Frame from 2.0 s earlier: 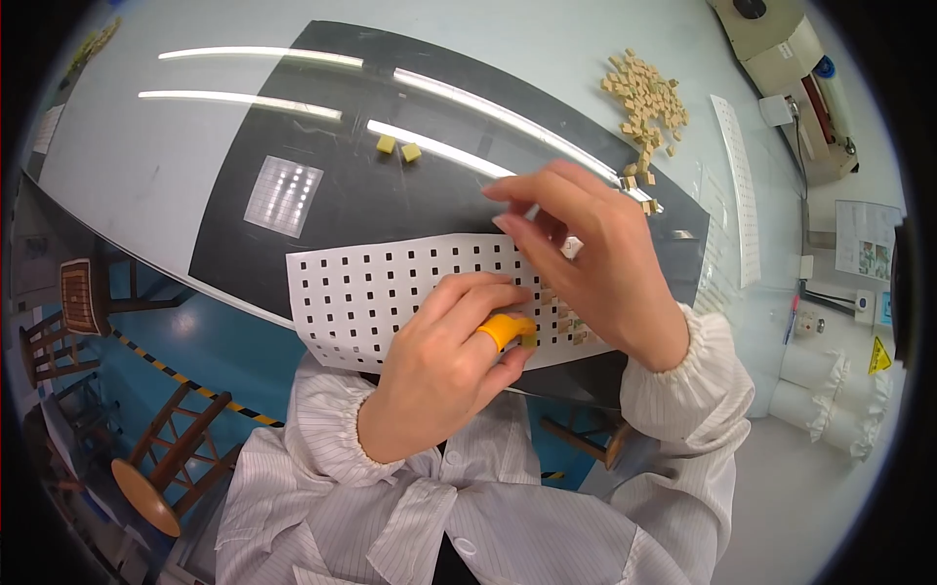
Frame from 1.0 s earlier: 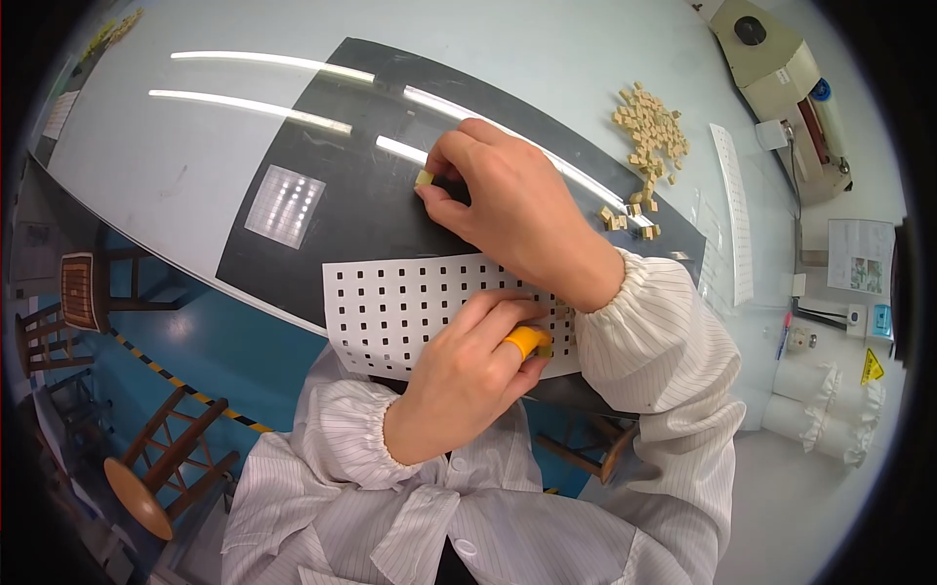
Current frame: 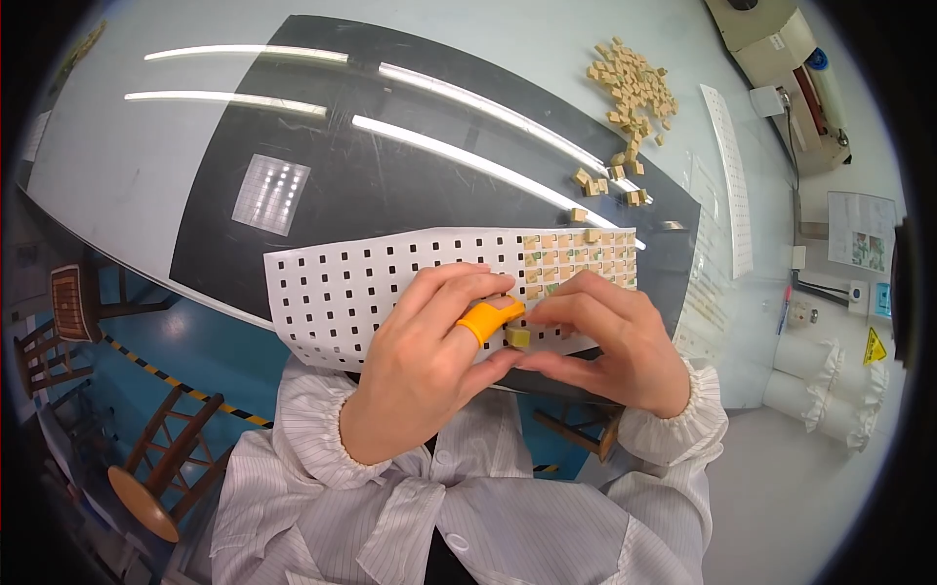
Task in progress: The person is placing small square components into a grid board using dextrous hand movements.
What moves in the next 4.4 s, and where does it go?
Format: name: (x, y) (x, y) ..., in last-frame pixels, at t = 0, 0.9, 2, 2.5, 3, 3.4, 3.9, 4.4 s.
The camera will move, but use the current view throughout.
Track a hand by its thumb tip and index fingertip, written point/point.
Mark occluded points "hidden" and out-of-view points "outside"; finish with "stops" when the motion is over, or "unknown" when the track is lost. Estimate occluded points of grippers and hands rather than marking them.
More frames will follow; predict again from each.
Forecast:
right hand: (539, 349)/(541, 319) (544, 312)/(556, 305) (534, 342)/(541, 341) (536, 344)/(540, 345) (523, 346)/(541, 331) (525, 357)/(540, 333) (547, 287)/(553, 267) (548, 291)/(560, 286)

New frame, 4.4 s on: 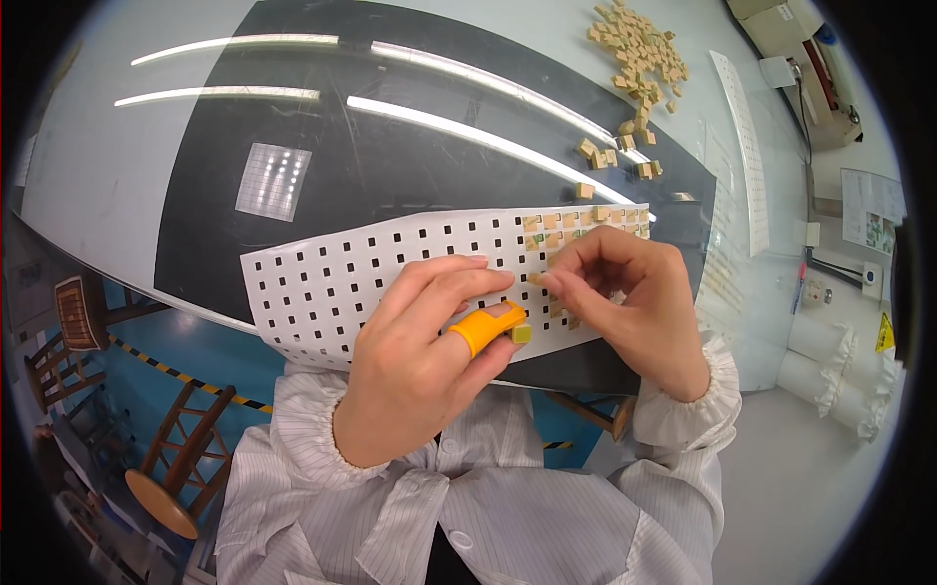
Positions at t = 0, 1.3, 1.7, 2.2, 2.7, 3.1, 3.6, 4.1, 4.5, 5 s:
right hand: (555, 276)/(568, 269) (532, 329)/(544, 335) (540, 345)/(565, 334) (572, 321)/(579, 309) (567, 319)/(582, 311) (542, 332)/(552, 336) (534, 331)/(542, 335) (532, 330)/(539, 332) (529, 344)/(540, 321) (540, 335)/(543, 326)

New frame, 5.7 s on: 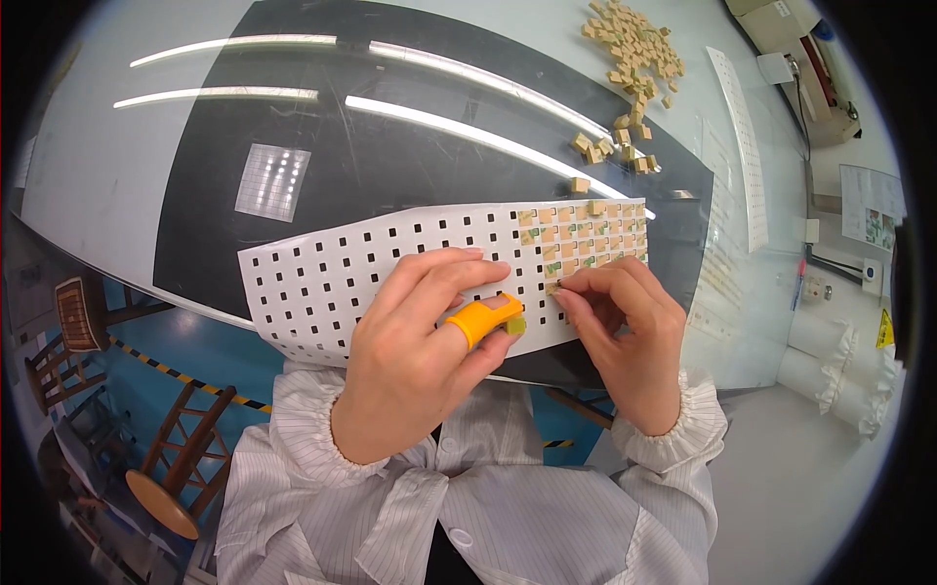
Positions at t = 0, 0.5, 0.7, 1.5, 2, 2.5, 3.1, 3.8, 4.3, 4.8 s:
right hand: (563, 299)/(574, 286) (533, 330)/(543, 326) (533, 329)/(543, 325) (531, 330)/(537, 327) (519, 320)/(542, 315) (553, 293)/(570, 281) (561, 282)/(572, 270) (527, 322)/(536, 326) stops

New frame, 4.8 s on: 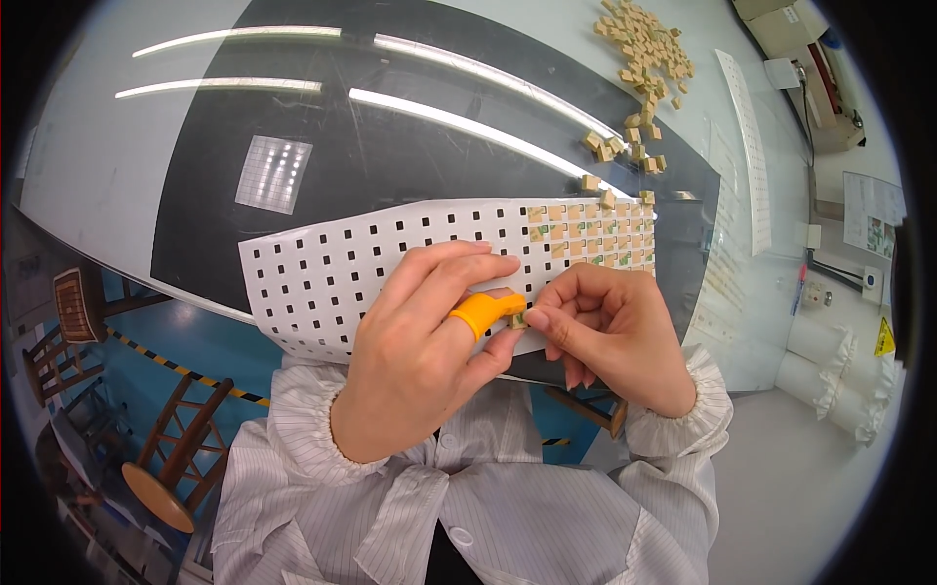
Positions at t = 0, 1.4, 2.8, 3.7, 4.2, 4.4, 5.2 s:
right hand: (529, 315)/(537, 323) (571, 258)/(583, 254) (537, 250)/(537, 236) (540, 266)/(544, 249) (538, 256)/(543, 243) (541, 254)/(547, 246) (554, 273)/(548, 249)

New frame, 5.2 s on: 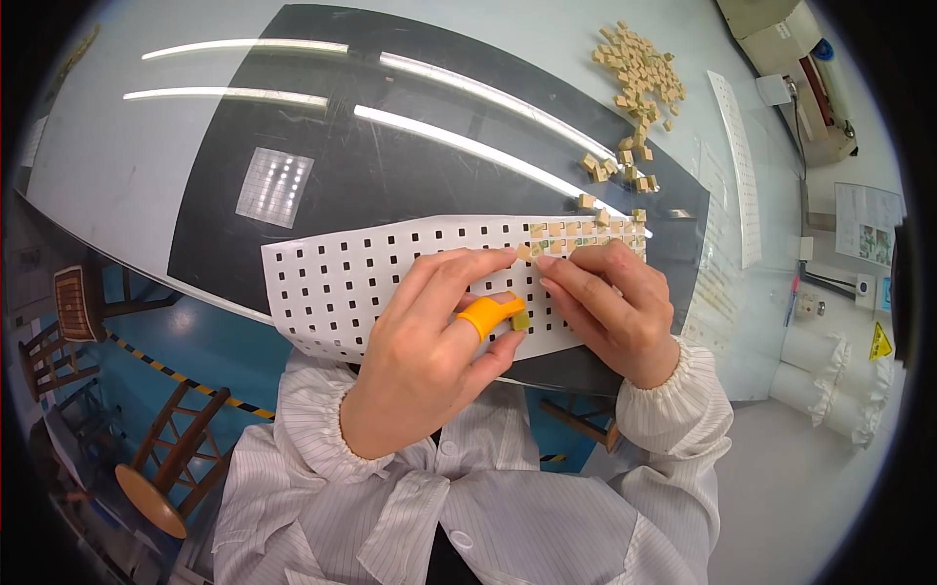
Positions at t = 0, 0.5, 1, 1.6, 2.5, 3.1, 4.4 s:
right hand: (552, 285)/(547, 262) (533, 274)/(543, 250) (532, 278)/(538, 256) (549, 272)/(549, 252) (537, 278)/(547, 269) stops

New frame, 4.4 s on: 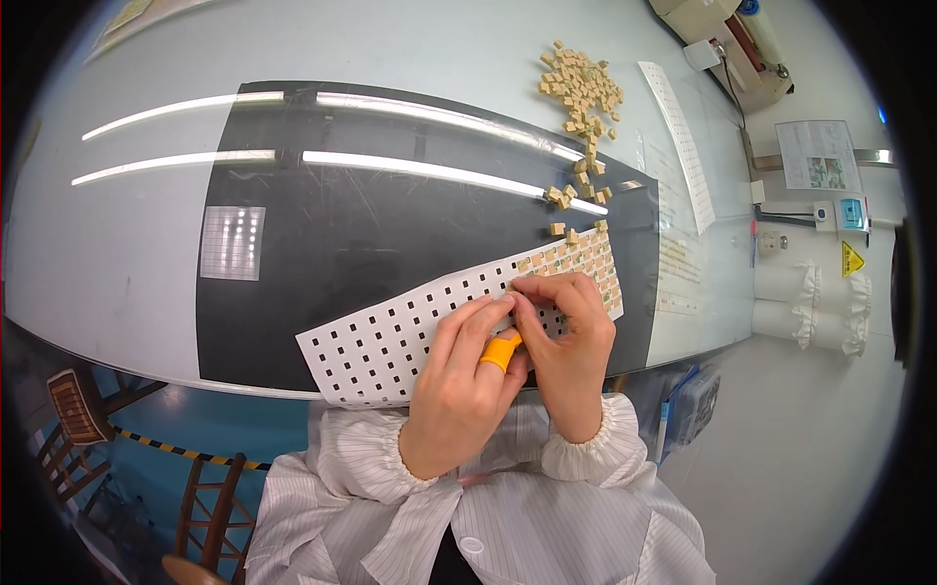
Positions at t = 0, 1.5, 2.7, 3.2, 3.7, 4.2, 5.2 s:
white perforated grid sheet: (467, 328) (468, 319) (468, 323) (468, 324) (458, 325) (471, 323) (410, 319)
small yellow-green square block: hidden hidden hidden hidden (511, 341) (504, 340) (413, 337)
left hand: (513, 358)/(506, 329) (505, 357)/(502, 333) (503, 357)/(506, 328) (508, 357)/(508, 332) (507, 353)/(500, 332) (505, 358)/(505, 314) (312, 362)/(339, 323)
right hand: (523, 302)/(526, 284) (529, 295)/(530, 282) (516, 291)/(525, 287) (523, 290)/(530, 283) (533, 278)/(523, 263) (550, 275)/(551, 261) (492, 263)/(462, 241)

